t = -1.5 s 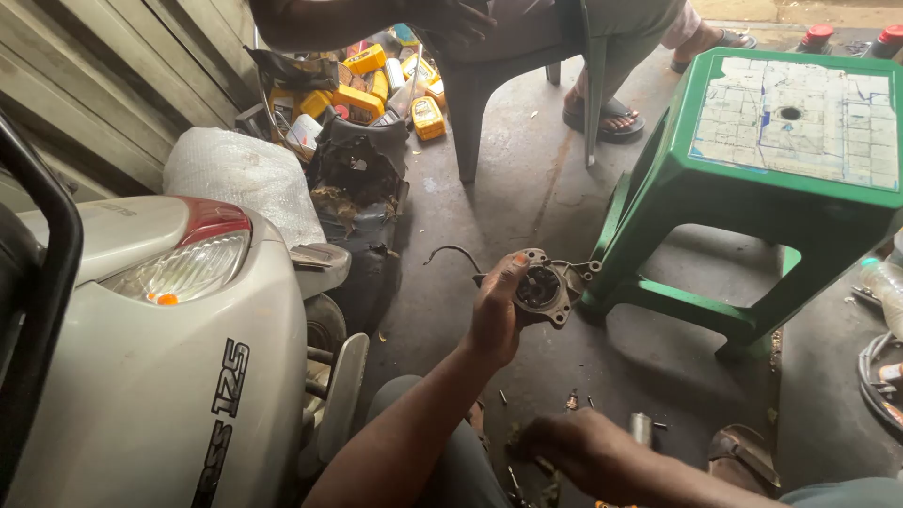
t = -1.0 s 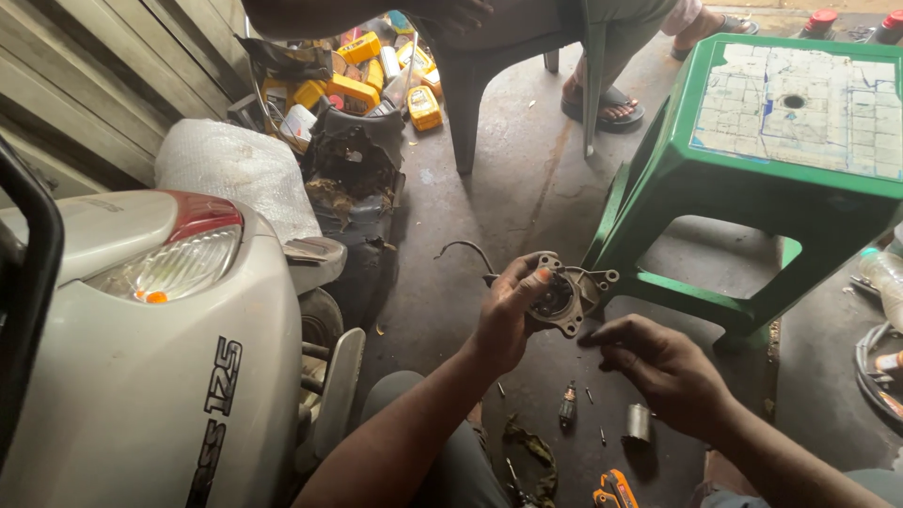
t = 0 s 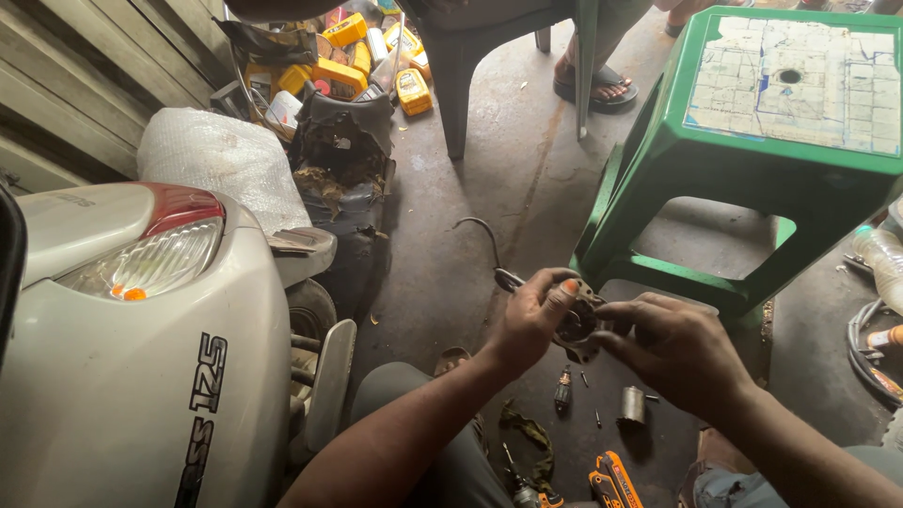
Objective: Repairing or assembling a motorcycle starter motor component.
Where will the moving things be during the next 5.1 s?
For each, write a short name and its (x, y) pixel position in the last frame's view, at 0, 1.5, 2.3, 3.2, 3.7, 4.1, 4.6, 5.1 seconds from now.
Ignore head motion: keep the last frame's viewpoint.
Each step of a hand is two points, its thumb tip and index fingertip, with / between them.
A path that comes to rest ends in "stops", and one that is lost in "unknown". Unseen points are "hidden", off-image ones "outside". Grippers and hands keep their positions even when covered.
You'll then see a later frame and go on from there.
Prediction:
metal starter motor end housing with wire: (573, 316) (586, 314) (591, 324) (598, 332) (566, 300) stops
left hand: (570, 286)/(577, 280) (574, 314)/(586, 272) (584, 298)/(595, 288) (591, 298)/(602, 299) (536, 268)/(563, 260) (553, 269)/(566, 258) (556, 272)/(567, 264) (549, 268)/(564, 265)
right hand: (597, 338)/(595, 307) (635, 305)/(632, 289) (626, 328)/(610, 310) (612, 325)/(605, 298) (625, 306)/(623, 285) (612, 312)/(605, 297) (597, 324)/(586, 306) (597, 324)/(588, 309)

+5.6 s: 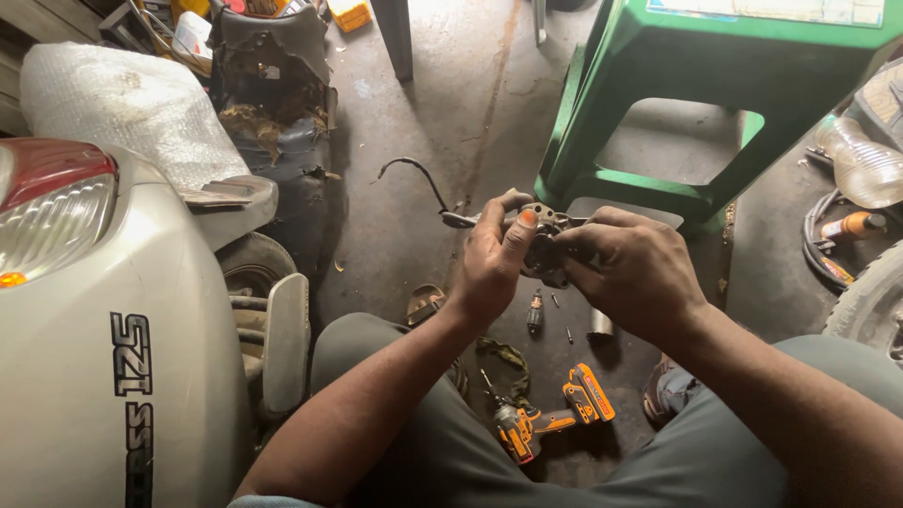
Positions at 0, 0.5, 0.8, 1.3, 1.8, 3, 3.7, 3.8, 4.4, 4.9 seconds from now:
metal starter motor end housing with wire: (546, 243) (541, 242) (543, 235) (462, 298) (419, 361) (395, 375) (391, 379) (390, 378) (387, 365) (384, 368)
left hand: (527, 215)/(529, 199) (529, 215)/(525, 201) (526, 206)/(523, 196) (457, 290)/(399, 253) (427, 390)/(367, 347) (401, 421)/(371, 409) (392, 416)/(371, 403) (389, 417)/(370, 402) (388, 418)/(368, 407) (383, 420)/(370, 409)
right hand: (562, 259)/(557, 240) (550, 259)/(540, 242) (547, 253)/(537, 238) (466, 326)/(450, 313) (435, 400)/(426, 393) (437, 426)/(410, 402) (448, 376)/(436, 343) (448, 378)/(436, 350) (447, 436)/(405, 379) (446, 443)/(396, 380)

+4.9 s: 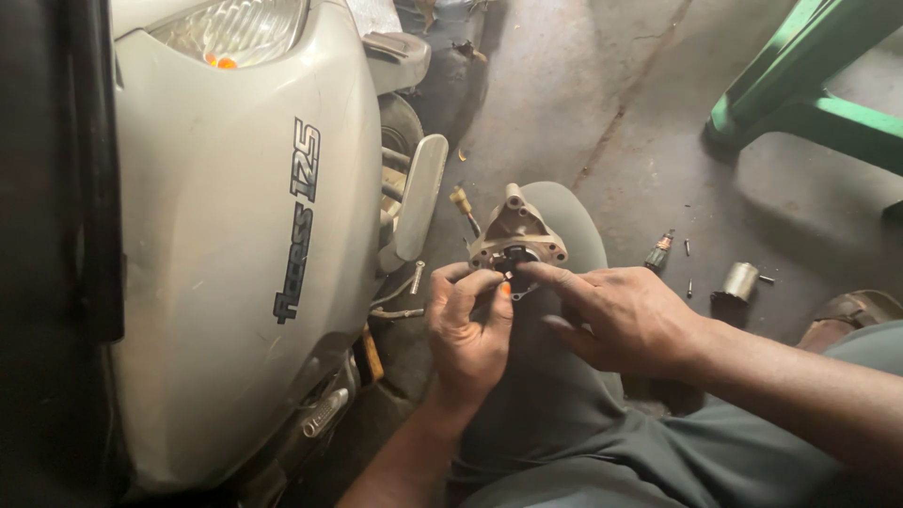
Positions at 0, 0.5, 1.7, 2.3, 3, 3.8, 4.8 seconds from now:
left hand: (505, 289)/(499, 273) (517, 299)/(520, 285) (524, 288)/(515, 272) (512, 281)/(504, 263) (512, 276)/(503, 272) (511, 278)/(500, 278) (514, 283)/(504, 280)
right hand: (553, 331)/(522, 260) (543, 303)/(529, 274) (534, 287)/(530, 267) (555, 288)/(549, 263) (555, 314)/(545, 295) (546, 315)/(533, 270) (556, 301)/(536, 265)

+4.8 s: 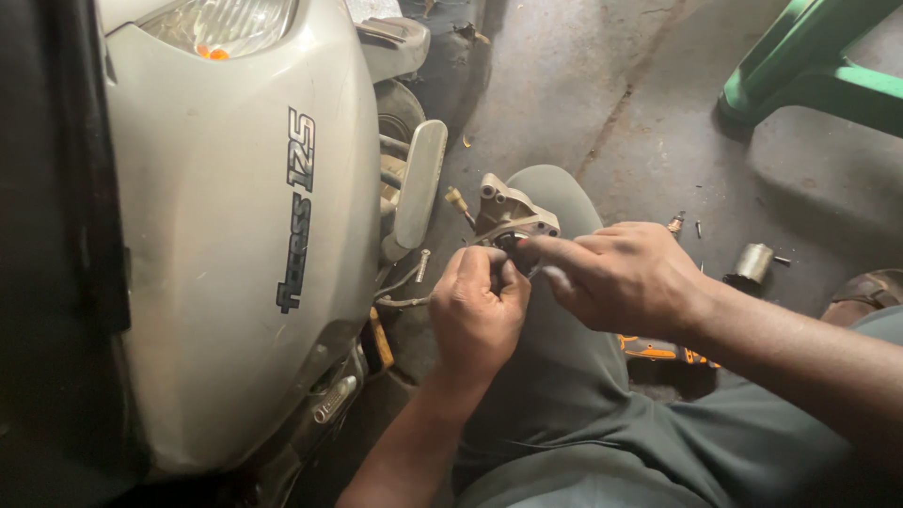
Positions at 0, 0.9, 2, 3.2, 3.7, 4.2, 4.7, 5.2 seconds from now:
metal starter motor end housing with wire: (511, 226) (513, 224) (514, 227) (529, 239) (562, 210) stops
left hand: (510, 263)/(500, 260) (516, 268)/(510, 262) (516, 275)/(509, 264) (526, 285)/(509, 261) (547, 251)/(552, 221) (555, 253)/(549, 236) stops
right hand: (553, 280)/(531, 244) (545, 281)/(535, 251) (546, 277)/(530, 256) (555, 291)/(536, 264) (569, 266)/(564, 234) (565, 269)/(557, 240) stops

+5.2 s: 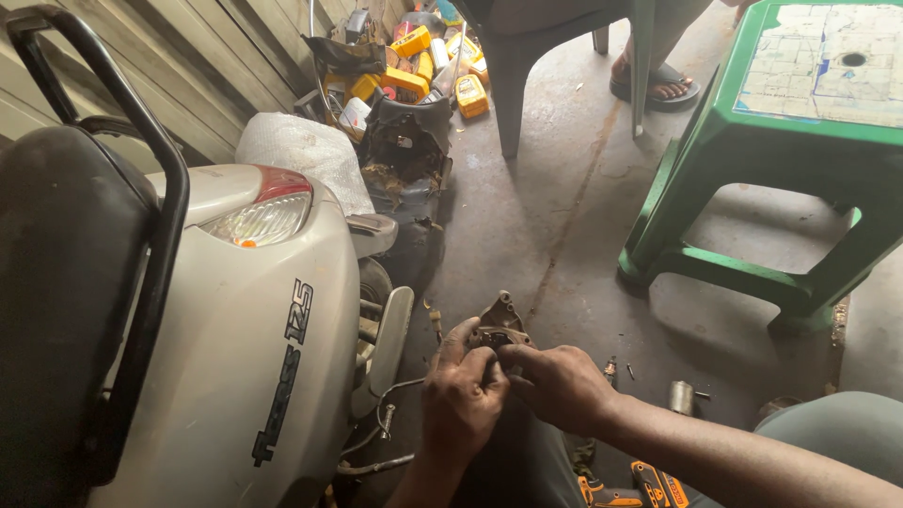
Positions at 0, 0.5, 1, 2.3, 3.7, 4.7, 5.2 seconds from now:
left hand: (499, 366)/(489, 356) (496, 365)/(489, 357) (520, 469)/(516, 437) (501, 369)/(494, 352) (501, 365)/(493, 352) (498, 377)/(496, 347) (498, 376)/(496, 352)

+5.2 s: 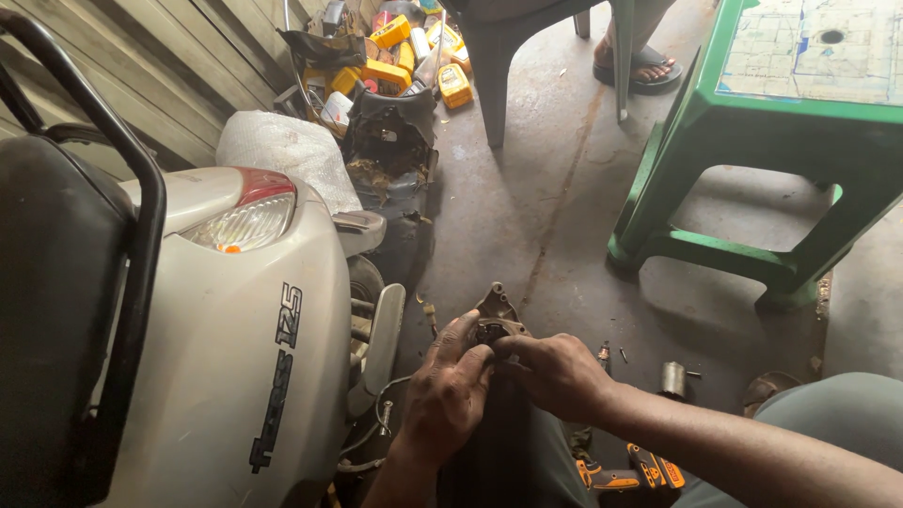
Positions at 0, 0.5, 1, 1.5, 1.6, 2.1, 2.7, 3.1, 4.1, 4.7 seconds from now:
left hand: (490, 370)/(488, 346) (494, 363)/(488, 355) (497, 365)/(492, 350) (497, 365)/(492, 349) (496, 367)/(492, 350) (490, 365)/(486, 347) (491, 366)/(493, 351) (487, 363)/(490, 352) (490, 368)/(498, 346) (509, 375)/(492, 355)
right hand: (502, 368)/(497, 350) (505, 370)/(497, 351) (508, 372)/(502, 350) (506, 374)/(501, 348) (506, 374)/(499, 349) (501, 367)/(495, 349) (508, 372)/(501, 344) (508, 375)/(502, 345) (524, 388)/(507, 344) (526, 391)/(502, 355)

